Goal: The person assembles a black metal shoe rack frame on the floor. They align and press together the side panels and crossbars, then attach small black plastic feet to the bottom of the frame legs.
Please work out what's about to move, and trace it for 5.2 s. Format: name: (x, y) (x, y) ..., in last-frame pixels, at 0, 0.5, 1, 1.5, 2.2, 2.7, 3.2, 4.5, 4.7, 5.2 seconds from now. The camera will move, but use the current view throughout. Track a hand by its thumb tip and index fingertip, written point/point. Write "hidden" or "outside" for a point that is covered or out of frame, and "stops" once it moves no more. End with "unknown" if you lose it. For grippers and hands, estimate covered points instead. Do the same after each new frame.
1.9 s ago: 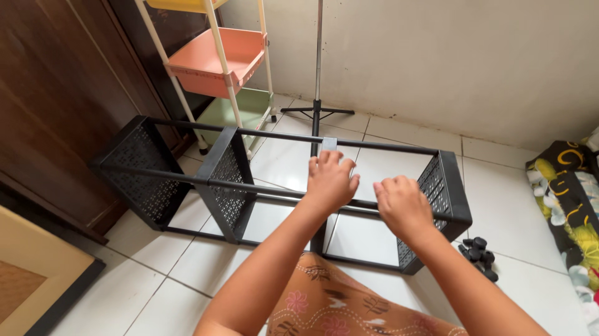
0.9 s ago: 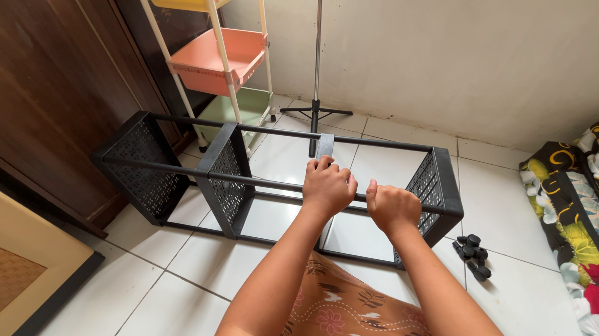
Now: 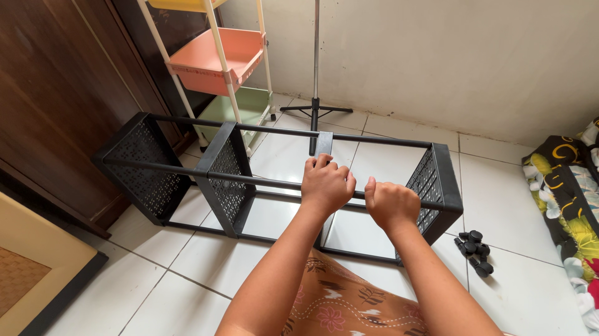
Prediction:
left hand: (348, 174)/(343, 177) (345, 173)/(340, 178) (327, 166)/(327, 129) (327, 172)/(347, 133) (331, 158)/(323, 175) (349, 153)/(345, 157) (364, 164)/(357, 172) (353, 171)/(338, 164) (349, 173)/(338, 165) (344, 172)/(336, 168)
right hand: (372, 179)/(379, 202) (371, 179)/(379, 202) (379, 176)/(388, 162) (383, 184)/(402, 142) (384, 158)/(406, 176) (386, 154)/(377, 160) (383, 164)/(393, 178) (356, 181)/(362, 187) stops

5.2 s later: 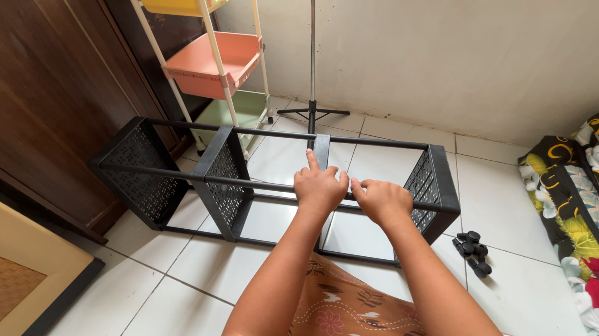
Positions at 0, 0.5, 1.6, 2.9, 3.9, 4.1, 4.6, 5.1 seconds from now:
black four-tier rack: (272, 192) (272, 192) (273, 193) (364, 153) (392, 140) (391, 141) (369, 135) (319, 115)
left hand: (342, 174)/(333, 170) (341, 174)/(333, 171) (351, 209)/(343, 178) (454, 103)/(441, 54) (392, 182)/(394, 177) (396, 112)/(403, 79) (382, 97)/(350, 82) (279, 91)/(256, 90)
right hand: (353, 182)/(359, 190) (353, 182)/(359, 190) (365, 176)/(363, 174) (414, 194)/(428, 176) (452, 105)/(434, 94) (452, 106)/(429, 94) (418, 166)/(490, 153) (388, 168)/(397, 156)

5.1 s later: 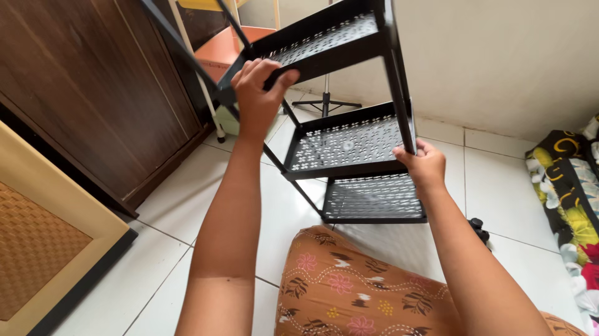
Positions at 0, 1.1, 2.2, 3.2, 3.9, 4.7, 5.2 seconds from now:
black four-tier rack: (332, 98) (297, 147) (282, 175) (281, 179) (283, 174) (287, 164) (284, 169)
left hand: (299, 74)/(279, 74) (337, 151)/(323, 148) (307, 170)/(308, 172) (346, 166)/(329, 145) (330, 155)/(325, 142) (327, 145)/(316, 132) (323, 144)/(316, 133)
right hand: (394, 151)/(403, 140) (331, 158)/(353, 146) (314, 173)/(341, 143) (400, 180)/(419, 167) (398, 174)/(412, 163) (427, 162)/(415, 150) (429, 165)/(439, 152)

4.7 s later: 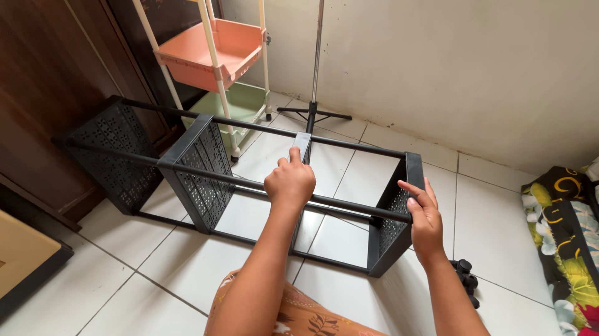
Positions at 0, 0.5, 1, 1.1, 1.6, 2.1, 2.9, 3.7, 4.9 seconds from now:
left hand: (301, 167)/(291, 150) (297, 165)/(290, 150) (297, 164)/(291, 150) (298, 163)/(291, 150) (298, 164)/(289, 149) (298, 164)/(289, 151) (298, 164)/(290, 152) (357, 197)/(352, 193) (358, 197)/(352, 192)
right hand: (412, 202)/(400, 185) (415, 206)/(428, 189) (416, 206)/(422, 188) (416, 206)/(421, 188) (416, 202)/(421, 186) (414, 200)/(421, 183) (382, 210)/(390, 183) (358, 224)/(366, 192) (368, 215)/(371, 192)

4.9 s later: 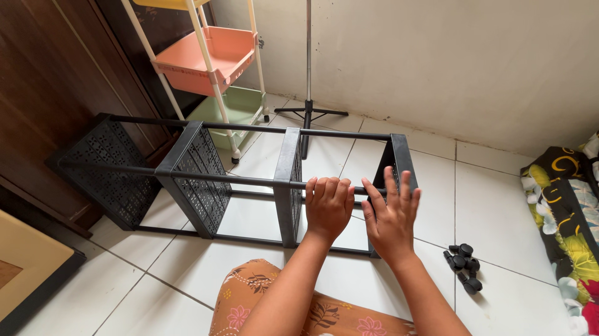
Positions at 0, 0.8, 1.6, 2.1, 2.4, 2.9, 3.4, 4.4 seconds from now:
left hand: (352, 187)/(347, 183) (345, 186)/(340, 183) (339, 184)/(334, 180) stops
right hand: (364, 204)/(365, 182) (372, 203)/(374, 184) (362, 214)/(365, 183) (361, 214)/(366, 183) (361, 215)/(365, 183) (393, 195)/(397, 182) (399, 194)/(402, 185) (408, 189)/(406, 183)

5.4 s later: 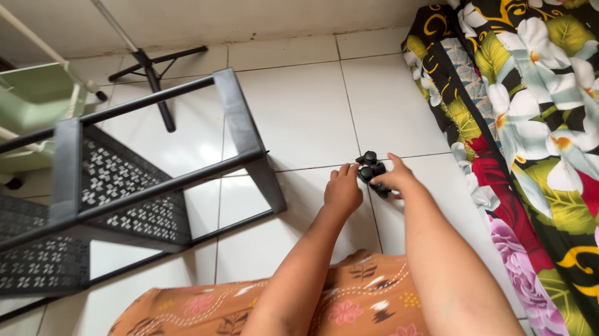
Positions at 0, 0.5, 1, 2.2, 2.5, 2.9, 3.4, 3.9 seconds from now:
black four-tier rack: (70, 224) (70, 224) (70, 224) (81, 208) stops
bunch of black caster wheels: (373, 174) (377, 192) (352, 197) (318, 225) stops
left hand: (351, 190)/(357, 164) (371, 207)/(380, 178) (347, 201)/(352, 182) (276, 133)/(262, 113) (273, 136)/(260, 115) stops
right hand: (374, 185)/(390, 155) (372, 211)/(381, 188) (357, 203)/(357, 193) (296, 162)/(301, 128) (298, 166)/(299, 129) (299, 166)/(300, 130) (297, 162)/(307, 140) (300, 170)/(307, 141)

